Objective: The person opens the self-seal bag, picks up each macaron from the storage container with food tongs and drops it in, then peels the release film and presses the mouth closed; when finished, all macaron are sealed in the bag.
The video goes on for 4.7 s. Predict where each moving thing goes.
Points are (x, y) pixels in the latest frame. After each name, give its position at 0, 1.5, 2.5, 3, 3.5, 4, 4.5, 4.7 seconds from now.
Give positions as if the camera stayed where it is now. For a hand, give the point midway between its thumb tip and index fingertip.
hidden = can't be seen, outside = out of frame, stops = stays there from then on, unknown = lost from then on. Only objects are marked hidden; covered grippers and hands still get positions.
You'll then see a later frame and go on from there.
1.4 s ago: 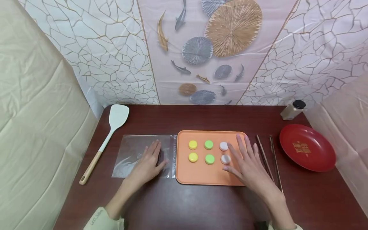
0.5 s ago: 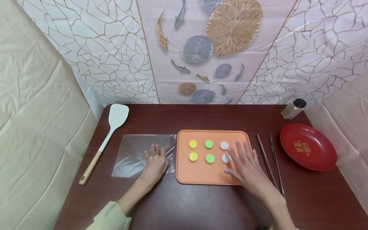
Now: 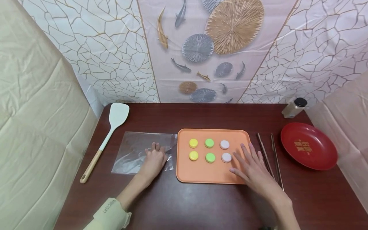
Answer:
metal food tongs: (272, 162) (272, 162) (272, 162) (272, 162) (272, 161) (272, 158) (277, 155) (276, 156)
right hand: (235, 161) (251, 163) (252, 167) (269, 166) (275, 166) (278, 169) (284, 164) (283, 163)

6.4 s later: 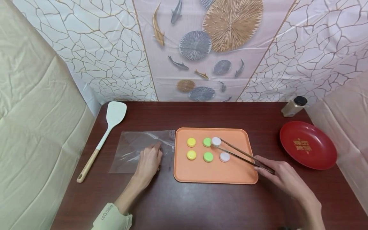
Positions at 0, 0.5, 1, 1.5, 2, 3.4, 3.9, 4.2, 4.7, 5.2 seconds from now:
metal food tongs: (244, 157) (213, 157) (188, 156) (179, 155) (178, 155) (165, 158) (162, 160) (161, 158) (156, 156) (154, 154)
pale lilac macaron: (216, 141) (184, 147) (162, 151) (157, 149) (157, 149) (137, 153) (133, 154) (131, 155) (127, 156) (123, 156)
right hand: (256, 164) (225, 162) (200, 160) (193, 160) (193, 161) (176, 159) (176, 162) (177, 160) (169, 155) (164, 157)

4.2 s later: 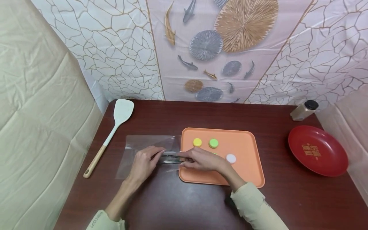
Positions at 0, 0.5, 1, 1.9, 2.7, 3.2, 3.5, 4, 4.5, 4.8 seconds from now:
metal food tongs: (168, 158) (163, 155) (160, 153) (216, 164) (262, 176) (263, 176) (251, 172) (223, 166) (201, 159) (192, 156)
pale lilac macaron: (138, 153) (134, 154) (130, 154) stops
pale lilac macaron: (231, 158) (231, 158) (231, 158) (231, 158) (231, 158) (232, 158) (219, 157) (191, 155) (173, 149) (166, 147)
left hand: (168, 150) (168, 148) (165, 148) (163, 145) (165, 147) stops
right hand: (183, 160) (175, 155) (170, 156) (233, 172) (277, 187) (277, 185) (264, 181) (236, 173) (213, 166) (204, 164)

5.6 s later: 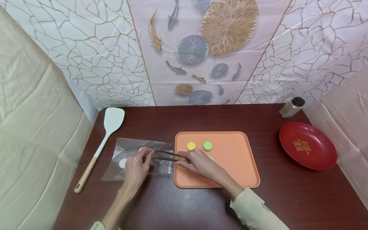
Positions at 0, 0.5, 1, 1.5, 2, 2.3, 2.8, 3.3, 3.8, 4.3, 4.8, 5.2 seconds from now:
metal food tongs: (168, 156) (161, 153) (155, 153) (154, 152) (172, 154) (189, 155) (227, 164) (240, 172) (241, 172) (237, 169) (221, 165) (203, 160)
pale lilac macaron: (143, 149) (136, 148) (127, 149) stops
green macaron: (211, 158) (211, 158) (211, 158) (211, 158) (211, 158) (211, 158) (211, 158) (211, 158) (209, 162) (204, 159) (189, 157) (173, 153)
left hand: (157, 152) (155, 151) (154, 150) (152, 149) (150, 147) (151, 147) (151, 149) (153, 150) stops
right hand: (180, 160) (173, 156) (163, 153) (162, 154) (186, 160) (205, 164) (241, 171) (254, 178) (255, 176) (250, 174) (235, 170) (216, 164)

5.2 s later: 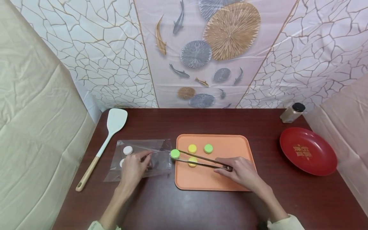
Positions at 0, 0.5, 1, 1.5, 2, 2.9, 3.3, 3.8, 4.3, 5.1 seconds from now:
metal food tongs: (204, 162) (185, 159) (169, 161) (164, 160) (168, 160) (228, 156) (237, 159) (237, 160) (224, 160) (190, 157)
green macaron: (175, 154) (157, 156) hidden hidden hidden hidden hidden hidden hidden hidden
green macaron: (209, 149) (209, 149) (209, 149) (209, 149) (209, 149) (209, 149) (209, 149) (208, 149) (193, 151) (162, 153)
right hand: (217, 166) (198, 162) (182, 162) (178, 161) (184, 163) (241, 163) (250, 166) (249, 166) (236, 165) (203, 159)

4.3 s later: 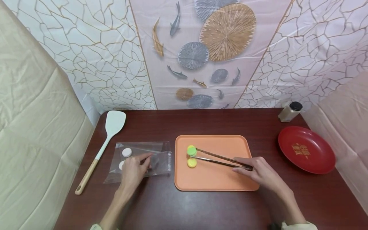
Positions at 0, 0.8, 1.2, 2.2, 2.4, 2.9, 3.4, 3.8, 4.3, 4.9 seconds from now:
metal food tongs: (223, 160) (189, 158) (173, 156) (165, 154) (175, 156) (208, 162) (219, 166) (220, 166) (207, 162) (179, 163)
green macaron: (192, 151) (161, 154) (148, 151) (138, 151) stops
yellow macaron: (192, 163) (192, 163) (192, 163) (192, 163) (192, 163) (192, 163) (192, 163) (192, 163) (178, 157) (153, 161)
right hand: (234, 165) (202, 160) (186, 158) (179, 157) (189, 160) (222, 165) (233, 169) (233, 170) (220, 164) (192, 165)

